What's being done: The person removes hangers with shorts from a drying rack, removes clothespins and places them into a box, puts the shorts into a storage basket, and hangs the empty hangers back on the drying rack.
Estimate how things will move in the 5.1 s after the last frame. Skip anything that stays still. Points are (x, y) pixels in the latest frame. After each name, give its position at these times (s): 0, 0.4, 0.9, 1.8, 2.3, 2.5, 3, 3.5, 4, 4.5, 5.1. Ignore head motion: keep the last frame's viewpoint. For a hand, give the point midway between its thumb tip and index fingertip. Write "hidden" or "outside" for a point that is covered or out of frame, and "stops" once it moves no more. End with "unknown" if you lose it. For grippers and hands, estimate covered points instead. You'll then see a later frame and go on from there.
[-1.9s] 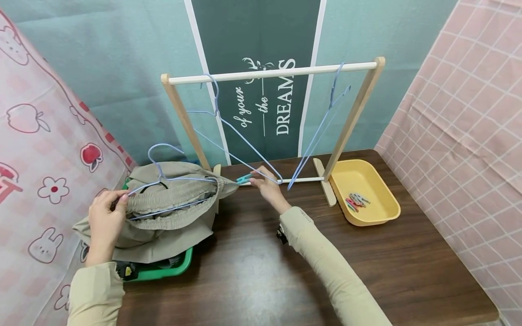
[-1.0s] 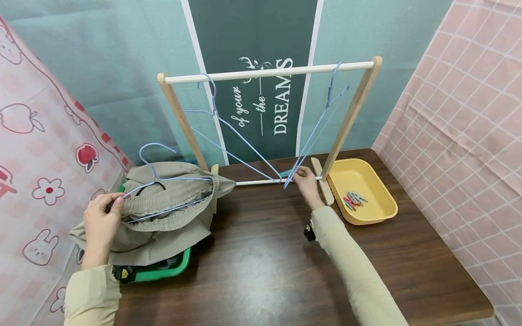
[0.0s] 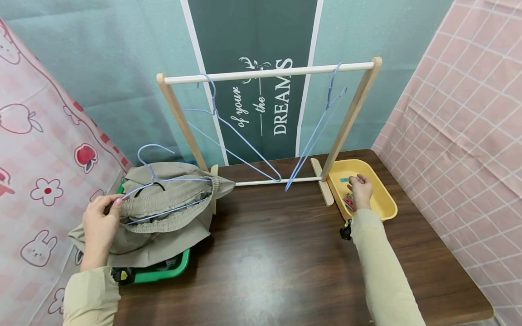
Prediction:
teal clothespin: (346, 180) (361, 187) (369, 196) stops
right hand: (362, 176) (372, 187) (377, 200) (382, 206) (380, 203) (381, 196) (354, 178) (308, 179) (257, 186) (224, 183) (218, 194)

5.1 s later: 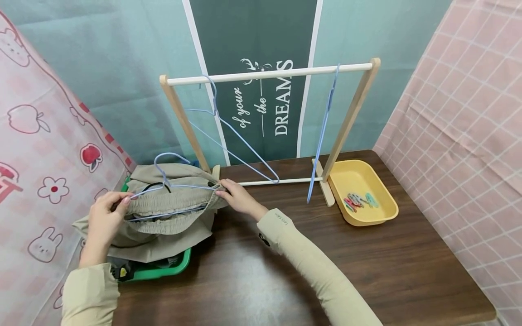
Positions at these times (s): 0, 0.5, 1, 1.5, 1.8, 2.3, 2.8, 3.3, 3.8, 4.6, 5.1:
yellow clothespin: hidden (112, 214) (115, 214) (102, 208) (93, 204) (71, 207) (44, 212) (65, 196) (87, 195) (95, 196) (108, 197)
khaki shorts: (162, 217) (162, 218) (161, 220) (159, 222) (157, 221) (150, 223) (145, 221) (151, 215) (155, 215) (154, 217) (154, 220)
blue wire hanger: (167, 191) (168, 187) (169, 186) (167, 188) (161, 186) (145, 180) (121, 175) (126, 167) (140, 168) (155, 170) (165, 173)
left hand: (131, 197) (106, 194) (106, 206) (100, 218) (92, 215) (69, 214) (44, 222) (59, 204) (81, 203) (100, 209) (113, 213)
right hand: (220, 193) (221, 191) (223, 187) (222, 185) (220, 184) (225, 182) (227, 183) (226, 183) (223, 185) (199, 188) (169, 196)

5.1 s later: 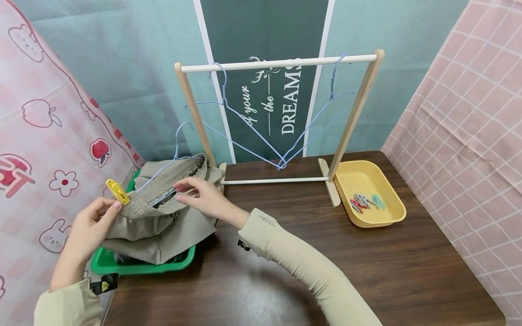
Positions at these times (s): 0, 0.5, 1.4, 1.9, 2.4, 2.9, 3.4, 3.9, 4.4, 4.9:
yellow clothespin: (117, 192) (131, 201) (141, 205) (146, 209) (149, 208) (158, 198) (175, 187) (210, 180) (256, 176) (307, 174)
khaki shorts: (162, 216) (162, 220) (165, 226) (165, 226) (164, 225) (164, 220) stops
blue wire hanger: (173, 169) (176, 170) (185, 170) (185, 170) (184, 171) (183, 170) (167, 177) (158, 178) (155, 179) (153, 179)
left hand: (122, 208) (132, 217) (140, 221) (138, 221) (138, 221) (135, 222) (121, 223) (111, 218) stops
right hand: (176, 192) (165, 196) (138, 208) (143, 213) (151, 207) (163, 195) (183, 184) (219, 176) (265, 172) (318, 169)

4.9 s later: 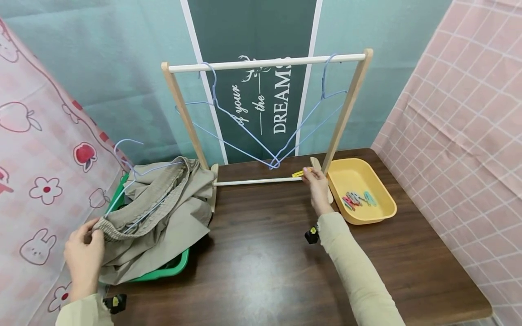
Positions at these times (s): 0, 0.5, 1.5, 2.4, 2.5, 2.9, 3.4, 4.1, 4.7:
yellow clothespin: (300, 173) (336, 179) (364, 193) (357, 196) stops
blue wire hanger: (142, 183) (140, 184) (137, 185) (137, 186) (137, 186) (137, 186) (137, 186) (129, 188) (117, 189)
left hand: (95, 227) (103, 216) (110, 214) (112, 214) (112, 214) (112, 213) (112, 213) (98, 216) (86, 216)
right hand: (310, 168) (352, 174) (370, 197) stops

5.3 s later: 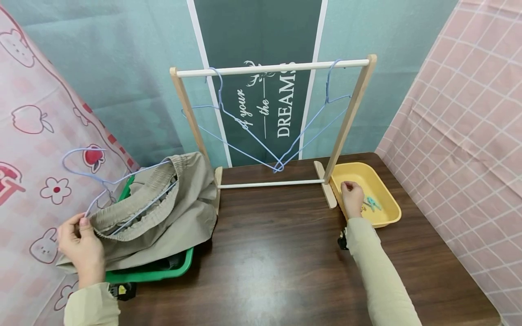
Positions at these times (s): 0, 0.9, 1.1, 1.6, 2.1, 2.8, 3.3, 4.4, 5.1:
khaki shorts: (154, 216) (165, 216) (169, 215) (173, 217) (175, 216) (172, 218) (171, 217) stops
blue wire hanger: (121, 189) (158, 194) (163, 196) (170, 197) (172, 196) (161, 197) (156, 195) (149, 194) (142, 192)
left hand: (85, 213) (124, 207) (128, 207) (138, 206) (145, 202) (129, 207) (124, 208) (120, 209) (117, 210)
right hand: (351, 183) (252, 187) (235, 188) (228, 195) (228, 193) (233, 190) (237, 183) (239, 180) (236, 175)

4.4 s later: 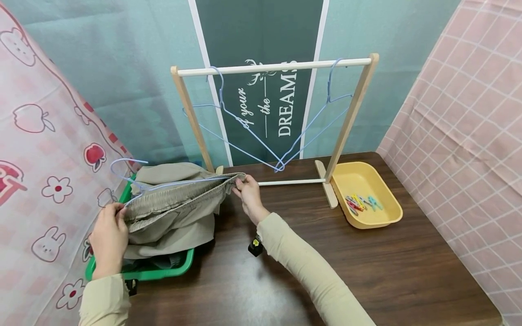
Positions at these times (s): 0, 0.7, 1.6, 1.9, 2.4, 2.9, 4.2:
khaki shorts: (173, 215) (171, 212) (170, 213) (171, 212) (171, 214) (170, 218) (164, 223)
blue wire hanger: (150, 193) (143, 191) (142, 189) (141, 189) (144, 188) (144, 189) (132, 188)
right hand: (239, 179) (237, 174) (236, 172) (234, 173) (232, 177) (225, 184) (198, 208)

